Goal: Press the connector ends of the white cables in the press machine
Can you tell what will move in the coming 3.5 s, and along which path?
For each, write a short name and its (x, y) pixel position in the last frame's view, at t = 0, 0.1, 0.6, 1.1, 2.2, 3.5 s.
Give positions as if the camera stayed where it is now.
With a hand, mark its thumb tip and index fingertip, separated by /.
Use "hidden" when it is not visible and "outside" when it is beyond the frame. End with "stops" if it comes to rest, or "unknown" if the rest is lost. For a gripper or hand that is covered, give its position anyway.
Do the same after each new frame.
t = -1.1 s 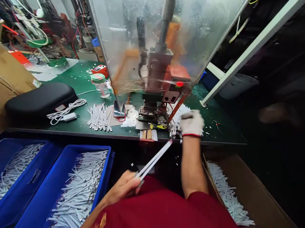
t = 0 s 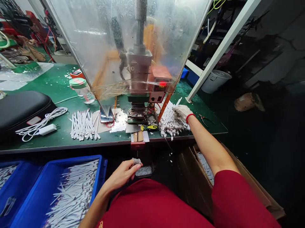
pair of short white cables: hidden (177, 105) (172, 123) (152, 133) (136, 132) (137, 134)
left hand: (141, 164)/(142, 168) (143, 164)/(144, 167) (156, 150)/(157, 146) (151, 152)/(152, 154) (140, 145)/(143, 152) (140, 141)/(145, 151)

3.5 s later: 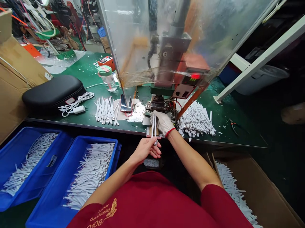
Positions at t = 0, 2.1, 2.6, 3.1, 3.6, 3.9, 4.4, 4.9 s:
pair of short white cables: hidden hidden (204, 100) (183, 138) (174, 132) (170, 131) (154, 125) (154, 125)
left hand: (157, 136)/(160, 146) (120, 128)/(118, 128) (140, 146)/(143, 145) (180, 154)/(180, 149) (169, 153)/(170, 155) (168, 153)/(168, 155) (157, 143)/(158, 146) (156, 140)/(159, 145)

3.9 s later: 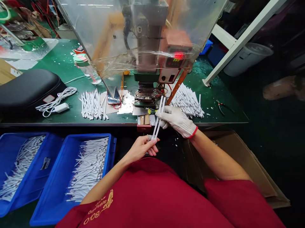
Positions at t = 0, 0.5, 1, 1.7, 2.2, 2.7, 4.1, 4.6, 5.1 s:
pair of short white cables: (159, 118) (143, 114) (143, 114) (143, 113) (143, 115) (143, 116) (94, 129) hidden hidden
left hand: (158, 139)/(159, 141) (147, 132)/(150, 135) (146, 129)/(150, 133) (146, 127)/(150, 135) (146, 124)/(151, 134) (145, 123)/(151, 134) (93, 143)/(95, 149) (106, 120)/(103, 125) (117, 130)/(119, 128)
right hand: (156, 113)/(159, 117) (142, 112)/(144, 116) (141, 112)/(142, 117) (141, 111)/(141, 115) (142, 102)/(140, 105) (140, 101)/(140, 104) (194, 103)/(194, 106) (183, 92)/(185, 94) (185, 100)/(187, 98)

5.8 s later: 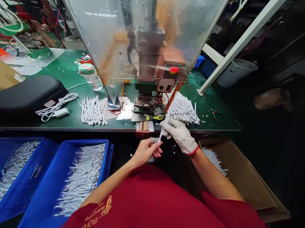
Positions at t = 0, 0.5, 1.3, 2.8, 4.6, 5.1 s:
pair of short white cables: (165, 124) (161, 121) (141, 120) (141, 122) hidden hidden
left hand: (161, 141)/(162, 143) (158, 140)/(156, 147) (144, 133)/(146, 140) (144, 129)/(149, 139) (100, 119)/(95, 122) unknown
right hand: (163, 123)/(161, 126) (154, 134)/(153, 135) (139, 118)/(143, 122) (140, 108)/(139, 111) (183, 104)/(185, 103) (186, 102)/(188, 105)

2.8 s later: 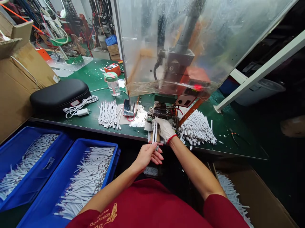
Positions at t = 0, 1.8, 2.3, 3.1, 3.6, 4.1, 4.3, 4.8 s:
pair of short white cables: hidden hidden hidden (210, 115) (213, 117) (180, 135) (176, 135) (157, 131)
left hand: (158, 141)/(161, 152) (115, 123)/(110, 125) unknown
right hand: (154, 118)/(153, 121) (199, 119)/(200, 118) (202, 118)/(204, 121) (204, 120)/(205, 123) (204, 121)/(202, 125) (174, 143)/(170, 144) (169, 145)/(167, 148) (155, 131)/(155, 136)

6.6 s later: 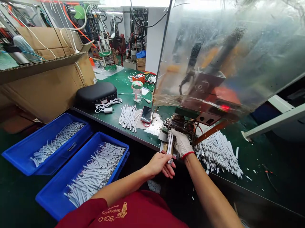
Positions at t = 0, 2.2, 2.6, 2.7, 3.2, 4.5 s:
pair of short white cables: hidden hidden hidden (232, 140) (196, 155) (172, 142)
left hand: (174, 153)/(175, 167) (139, 143)/(137, 140) (154, 164)/(153, 163) (161, 169)/(160, 170) (191, 175)/(185, 181) (173, 158)/(172, 167)

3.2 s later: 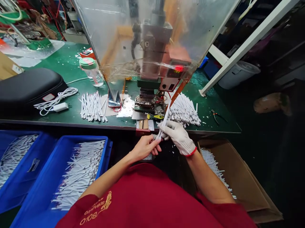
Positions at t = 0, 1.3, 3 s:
pair of short white cables: (164, 121) (143, 118) (142, 121)
left hand: (163, 139)/(160, 145) (146, 131)/(148, 139) (147, 129)/(150, 136)
right hand: (160, 126)/(158, 127) (142, 116)/(140, 119) (131, 106)/(130, 104)

